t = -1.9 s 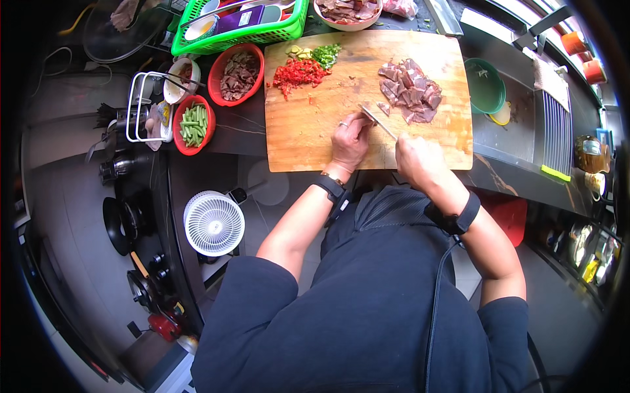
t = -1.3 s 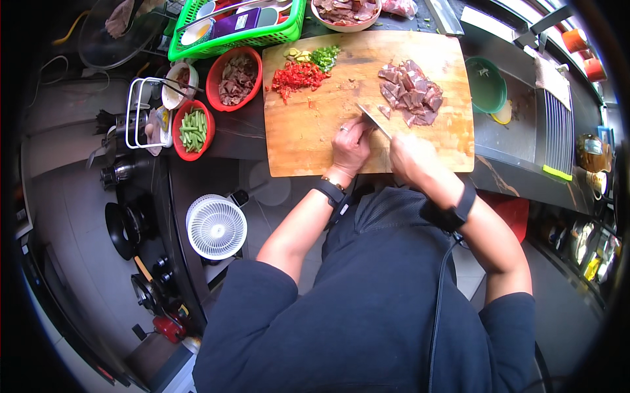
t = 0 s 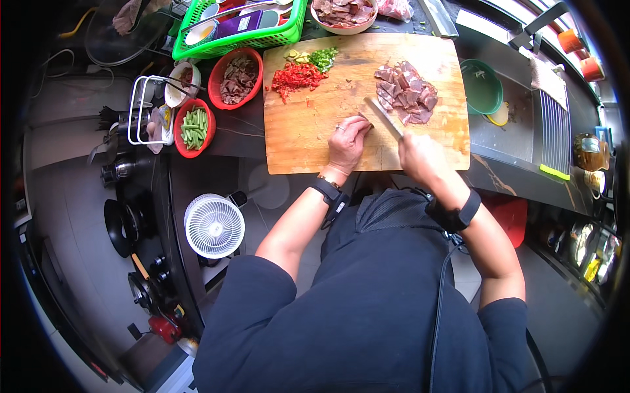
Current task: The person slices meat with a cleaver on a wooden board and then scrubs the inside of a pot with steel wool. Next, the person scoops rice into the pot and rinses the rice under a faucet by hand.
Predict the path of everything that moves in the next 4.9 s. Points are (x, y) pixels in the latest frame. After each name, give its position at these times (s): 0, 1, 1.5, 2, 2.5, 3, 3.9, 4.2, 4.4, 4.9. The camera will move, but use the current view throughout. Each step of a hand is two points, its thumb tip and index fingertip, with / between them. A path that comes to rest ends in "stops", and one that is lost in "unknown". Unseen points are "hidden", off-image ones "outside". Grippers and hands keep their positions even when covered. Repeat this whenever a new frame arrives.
steel cleaver: (385, 118) (377, 129) (374, 127) (367, 117) (368, 111) (379, 128) (370, 119) (377, 126) (361, 109) (396, 112)
right hand: (404, 142)/(410, 147) (394, 156)/(397, 156) (395, 154)/(399, 154) (386, 144)/(389, 144) (388, 139)/(392, 142) (403, 157)/(406, 157) (389, 147)/(393, 148) (395, 157)/(399, 157) (380, 133)/(383, 137) (411, 128)/(416, 139)

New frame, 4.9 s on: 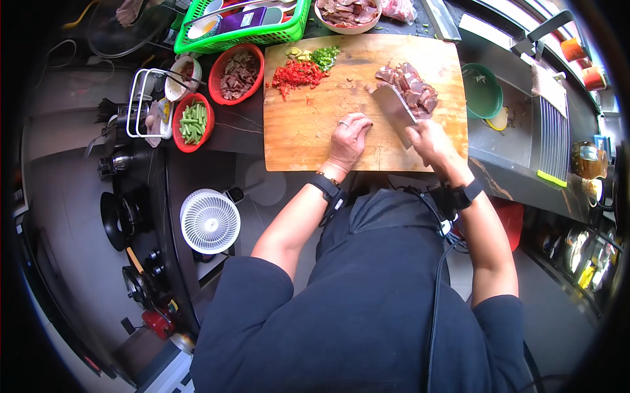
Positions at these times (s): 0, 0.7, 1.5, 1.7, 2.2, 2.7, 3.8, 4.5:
steel cleaver: (396, 113) (385, 120) (367, 113) (363, 106) (378, 121) (373, 94) (380, 119) (377, 114)
right hand: (409, 130)/(415, 141) (407, 148)/(411, 146) (393, 137)/(395, 137) (390, 128)/(392, 126) (404, 147)/(405, 144) (394, 120)/(397, 119) (402, 144)/(404, 143) (401, 139)/(404, 140)

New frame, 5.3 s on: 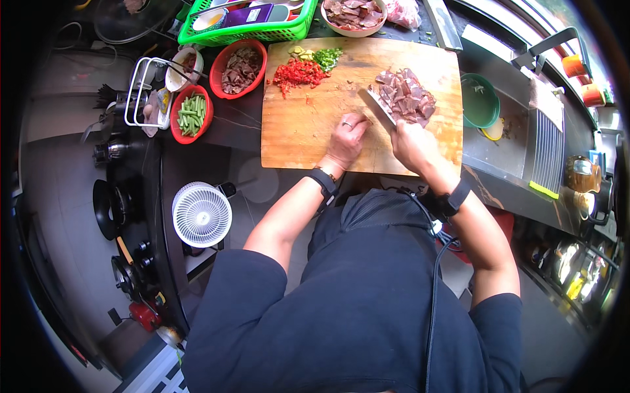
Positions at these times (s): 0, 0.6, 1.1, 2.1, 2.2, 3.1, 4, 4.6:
steel cleaver: (378, 109) (382, 112) (447, 129) (446, 137) stops
handful of meat slices: (406, 96) (406, 96) (414, 100) (412, 83) (411, 73) (356, 4) (355, 11) (355, 11)
left hand: (367, 128)/(370, 124) (370, 129)/(373, 125) (413, 101)/(382, 72) (413, 87)/(413, 75) (410, 78)/(411, 67) (361, 6)/outside (399, 72)/(386, 54) (438, 113)/(439, 91)
right hand: (398, 131)/(402, 134) (392, 129)/(398, 137) (447, 137)/(443, 143) (446, 147)/(444, 154) stops

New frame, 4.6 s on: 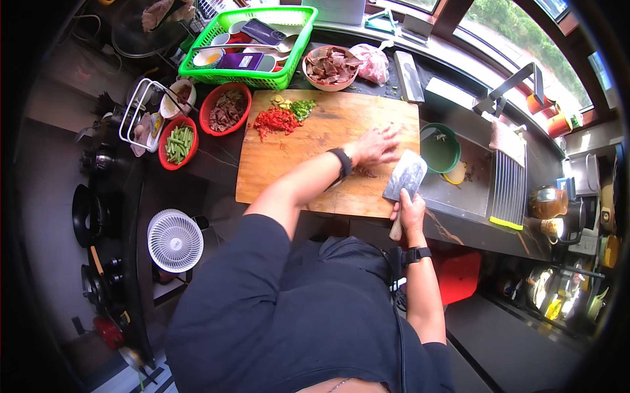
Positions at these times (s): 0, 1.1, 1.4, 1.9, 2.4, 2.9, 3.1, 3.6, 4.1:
steel cleaver: (405, 181) (402, 174) (410, 184) (370, 174) (362, 103) (383, 96) (396, 123) (395, 152) (396, 154)
small bunch of meat slices: (386, 147) (367, 161) (370, 160) (367, 158) (357, 73) (345, 63) hidden hidden hidden
left hand: (397, 159)/(399, 139) (375, 164)/(366, 141) (380, 162)/(369, 141) (376, 158)/(368, 140) (363, 76)/(363, 65) (347, 56)/(343, 53) (364, 65)/(362, 57) (352, 67)/(350, 54) (365, 97)/(358, 80)
right hand: (405, 189)/(401, 196) (406, 185)/(403, 194) (414, 194)/(410, 201) (366, 181)/(362, 190) (358, 113)/(356, 124) (392, 113)/(388, 123) (404, 142)/(396, 148) (399, 168)/(393, 172) (401, 165)/(397, 171)

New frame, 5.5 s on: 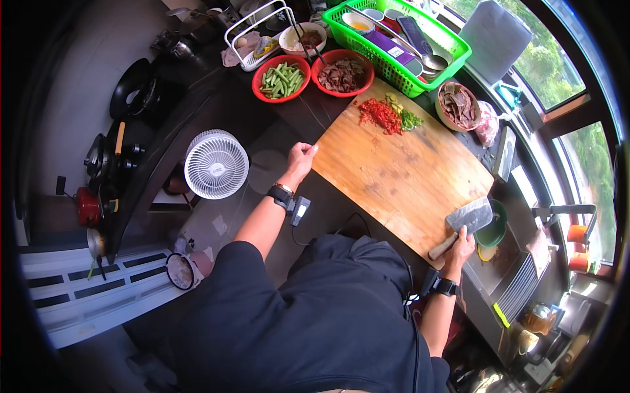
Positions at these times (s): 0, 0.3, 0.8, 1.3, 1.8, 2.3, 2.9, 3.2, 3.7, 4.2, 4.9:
steel cleaver: (468, 219) (467, 219) (454, 208) (454, 209) (451, 204) stops
red bowl of green vegetable sticks: (282, 80) (282, 80) (283, 80) (283, 98) (342, 134) (346, 151) stops
left hand: (319, 146)/(313, 149) (318, 143)/(311, 146) (281, 93)/(282, 99) (273, 115)/(276, 117) (323, 143)/(325, 145) (331, 154)/(327, 153) (216, 209)/(218, 213) (164, 220)/(181, 223) (142, 256)/(145, 255) (139, 291)/(142, 290) (117, 267)/(118, 266)
right hand: (465, 227)/(462, 226) (467, 226)/(465, 228) (461, 216)/(451, 224) (459, 222)/(461, 220) (456, 227)/(465, 223) (428, 259)/(438, 253) (344, 264)/(346, 254) (273, 231)/(273, 221) (166, 214)/(170, 211) (129, 221)/(131, 221) (128, 210)/(130, 211)

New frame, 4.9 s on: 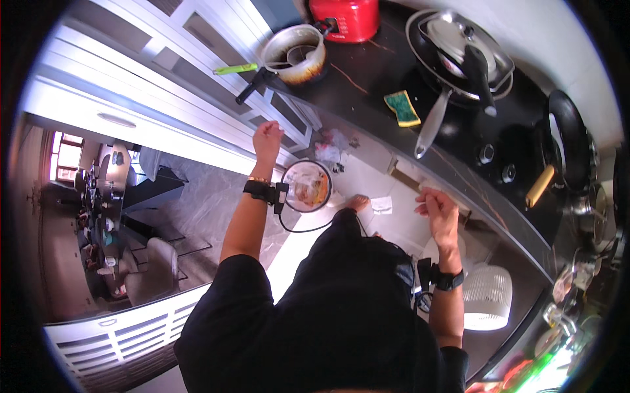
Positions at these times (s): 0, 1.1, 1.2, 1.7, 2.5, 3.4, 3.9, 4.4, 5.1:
wire skimmer with green handle: (258, 66) (243, 48) (239, 42) (321, 8) (471, 82) (511, 322) outside outside outside
scorched metal pot with black handle: (295, 55) (295, 55) (295, 55) (295, 55) (295, 55) (323, 54) (516, 325) outside outside
white rice paddle: hidden (286, 45) (286, 45) (286, 45) (286, 45) (331, 70) (487, 382) outside outside
left hand: (278, 124)/(279, 123) (218, 56)/(219, 47) (210, 53)/(212, 43) (293, 39)/(298, 44) (262, 82)/(255, 75) (290, 108)/(283, 121) (446, 351)/(433, 351) outside outside
right hand: (431, 197)/(425, 190) (387, 163)/(386, 162) (382, 161)/(383, 161) (377, 156)/(376, 153) (432, 106)/(426, 109) (457, 336)/(464, 332) outside outside outside

